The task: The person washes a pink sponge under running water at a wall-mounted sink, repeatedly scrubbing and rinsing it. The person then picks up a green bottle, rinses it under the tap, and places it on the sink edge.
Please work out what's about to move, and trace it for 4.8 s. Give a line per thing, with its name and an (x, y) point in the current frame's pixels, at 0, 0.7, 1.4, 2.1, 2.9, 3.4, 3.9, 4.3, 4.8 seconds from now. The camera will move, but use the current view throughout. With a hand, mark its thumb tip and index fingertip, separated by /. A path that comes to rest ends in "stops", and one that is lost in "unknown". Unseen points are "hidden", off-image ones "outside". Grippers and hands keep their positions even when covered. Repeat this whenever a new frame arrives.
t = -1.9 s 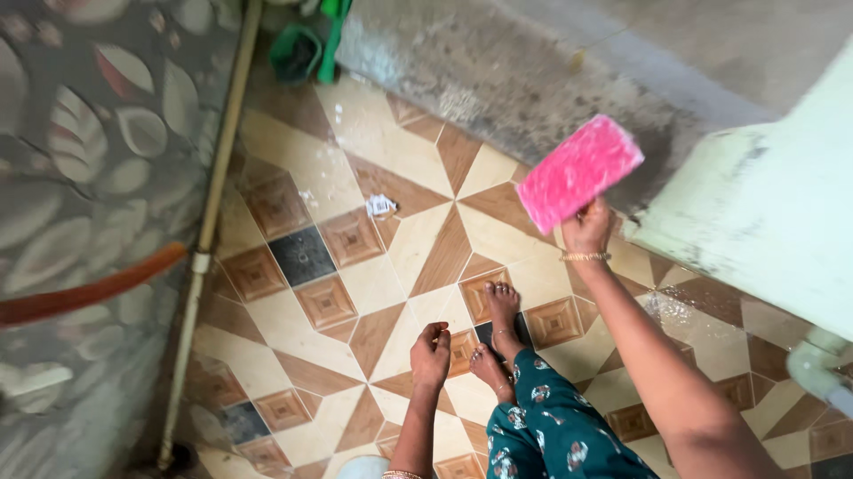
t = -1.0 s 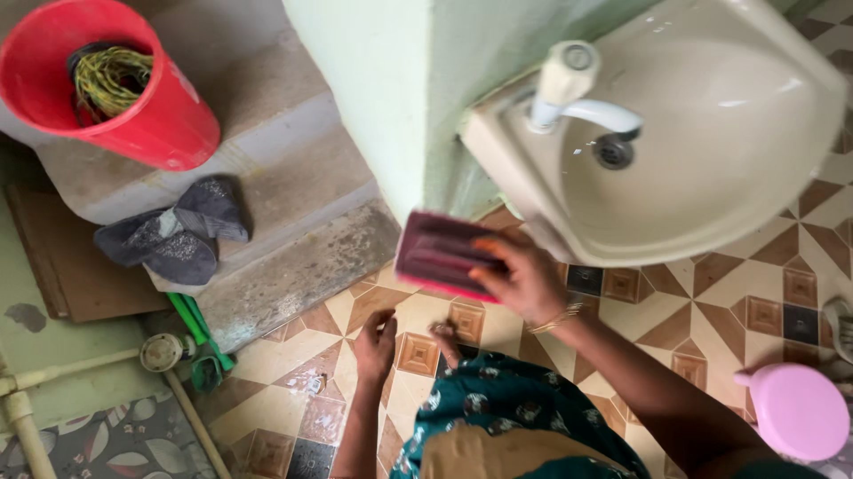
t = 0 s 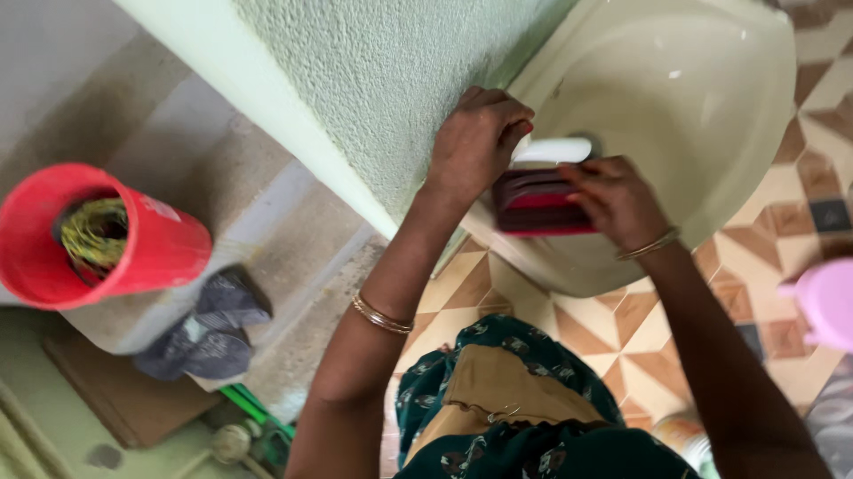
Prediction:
pink scrub sponge with maroon handle: (544, 202) (546, 209) (517, 218) (524, 215) (521, 210) (528, 205) (534, 201) stops
left hand: (525, 129)/(526, 117) (537, 132)/(539, 123) stops
right hand: (567, 203)/(560, 173) (572, 208)/(579, 179) (530, 222)/(536, 180) (532, 203)/(559, 182) (538, 187)/(553, 187) (545, 178)/(562, 179) (553, 176)/(559, 169) (554, 177)/(557, 167) (556, 188)/(555, 175)

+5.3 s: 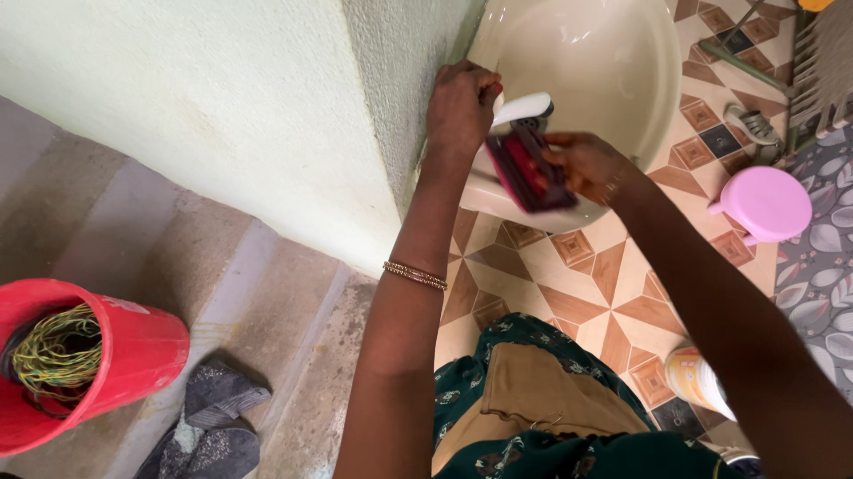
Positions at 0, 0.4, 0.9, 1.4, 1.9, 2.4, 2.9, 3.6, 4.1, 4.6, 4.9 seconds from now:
pink scrub sponge with maroon handle: (530, 169) (521, 163) (503, 179) (519, 176) (526, 160) (508, 152) (514, 155) (511, 168) (522, 165) (509, 166) (484, 177)
right hand: (545, 149)/(532, 138) (530, 156)/(525, 131) (499, 160)/(489, 144) (529, 156)/(522, 138) (529, 141)/(530, 120) (518, 147)/(516, 124) (526, 140)/(531, 122) (518, 152)/(517, 131) (530, 147)/(523, 130) (514, 150)/(501, 133) (483, 145)/(484, 136)

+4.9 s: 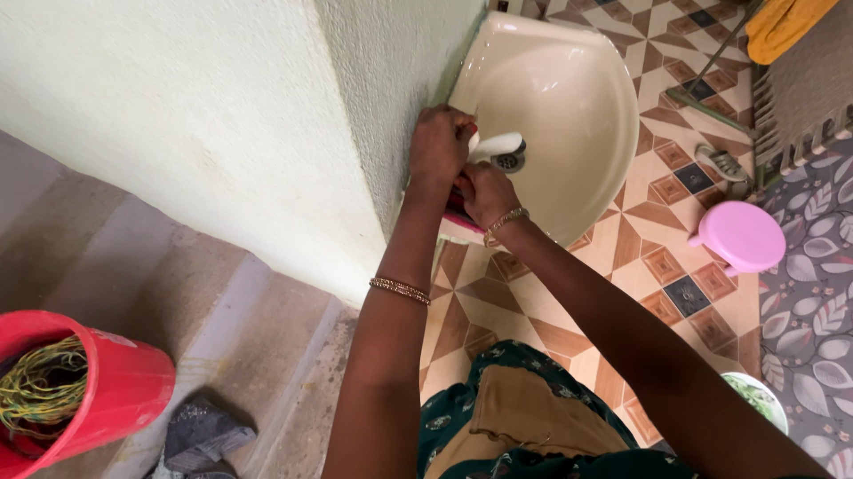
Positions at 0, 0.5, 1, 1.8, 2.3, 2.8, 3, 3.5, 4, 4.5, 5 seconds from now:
pink scrub sponge with maroon handle: (461, 209) (456, 204) (493, 199) (508, 201) (533, 198) (509, 193) (512, 199) (508, 208) (498, 190) (546, 167) (569, 93)
left hand: (470, 129)/(471, 120) (468, 126)/(468, 118) (470, 129)/(470, 120) (466, 126)/(467, 116) (466, 128)/(467, 117) (467, 127)/(470, 117) (467, 127)/(471, 117) (464, 128)/(468, 118) (460, 128)/(463, 118) (455, 122)/(455, 111) (455, 120)/(455, 107)
right hand: (459, 179)/(459, 172) (463, 177)/(464, 168) (497, 188)/(496, 174) (503, 188)/(501, 181) (530, 183)/(531, 172) (508, 178)/(507, 163) (506, 184)/(505, 167) (502, 186)/(500, 173) (494, 180)/(494, 166) (520, 176)/(513, 163) (553, 102)/(542, 90)

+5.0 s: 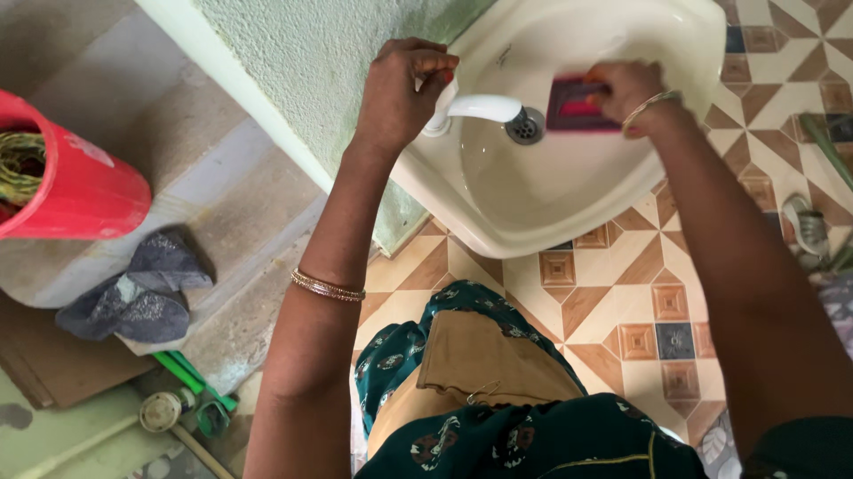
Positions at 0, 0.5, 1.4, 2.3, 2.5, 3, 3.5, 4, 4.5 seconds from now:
pink scrub sponge with maroon handle: (584, 105) (560, 119) stops
left hand: (447, 75)/(453, 59) (462, 95)/(452, 85) (480, 66)/(446, 65) (416, 112)/(432, 97) (414, 98)/(429, 87) (405, 78)/(430, 83) (413, 85)/(434, 85) (413, 77)/(434, 85) (406, 73)/(425, 73)
right hand: (592, 99)/(588, 78) (489, 127)/(483, 133) (514, 123)/(509, 138) (531, 92)/(521, 102) (517, 116)/(514, 131) (439, 36)/(421, 54) (521, 142)/(522, 143) (473, 21)/(462, 36) (556, 99)/(553, 100)

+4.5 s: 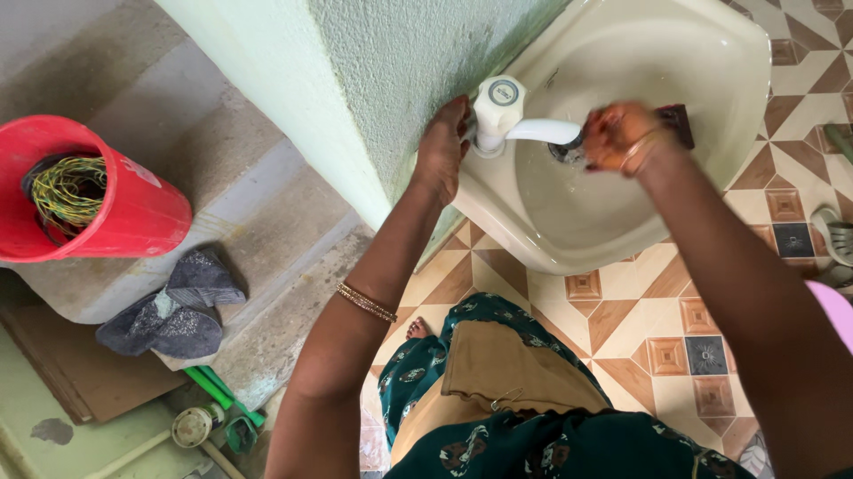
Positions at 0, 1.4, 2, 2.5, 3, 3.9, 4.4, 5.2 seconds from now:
white tap knob: (500, 102) (500, 102) (500, 102) (500, 102) (500, 102) (500, 102) (523, 83) (534, 98)
left hand: (458, 98)/(471, 96) (469, 89)/(480, 89) (440, 93)/(458, 91) (446, 109)/(457, 106) (472, 79)/(488, 80) (476, 72)/(479, 77) (532, 98)/(482, 86) (515, 132)/(507, 71)
right hand: (598, 118)/(596, 119) (587, 104)/(583, 109) (558, 146)/(539, 141) (609, 93)/(603, 93) (596, 64)/(583, 73) (574, 78)/(569, 87) (613, 7)/(594, 31) (560, 148)/(561, 152)

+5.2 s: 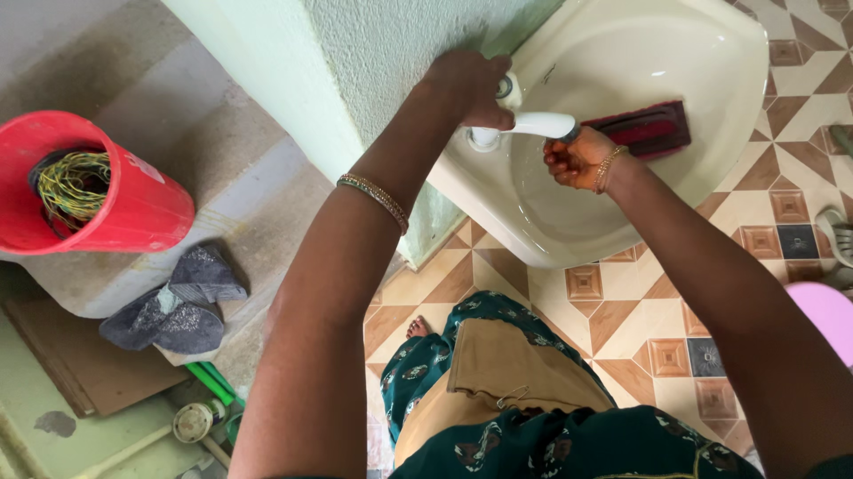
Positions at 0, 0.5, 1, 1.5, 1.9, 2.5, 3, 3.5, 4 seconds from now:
left hand: (506, 129)/(500, 67) (525, 113)/(489, 80) (534, 111)/(490, 73) (528, 117)/(498, 67) (521, 114)/(499, 68) (502, 136)/(515, 83) (535, 122)/(523, 106) (543, 90)/(496, 95) (523, 116)/(510, 111)
right hand: (554, 147)/(555, 151) (557, 134)/(558, 143) (516, 150)/(498, 152) (564, 139)/(562, 147) (582, 21)/(563, 25) (546, 157)/(546, 166) (554, 114)/(548, 122) (547, 143)/(551, 156) (549, 150)/(551, 165)

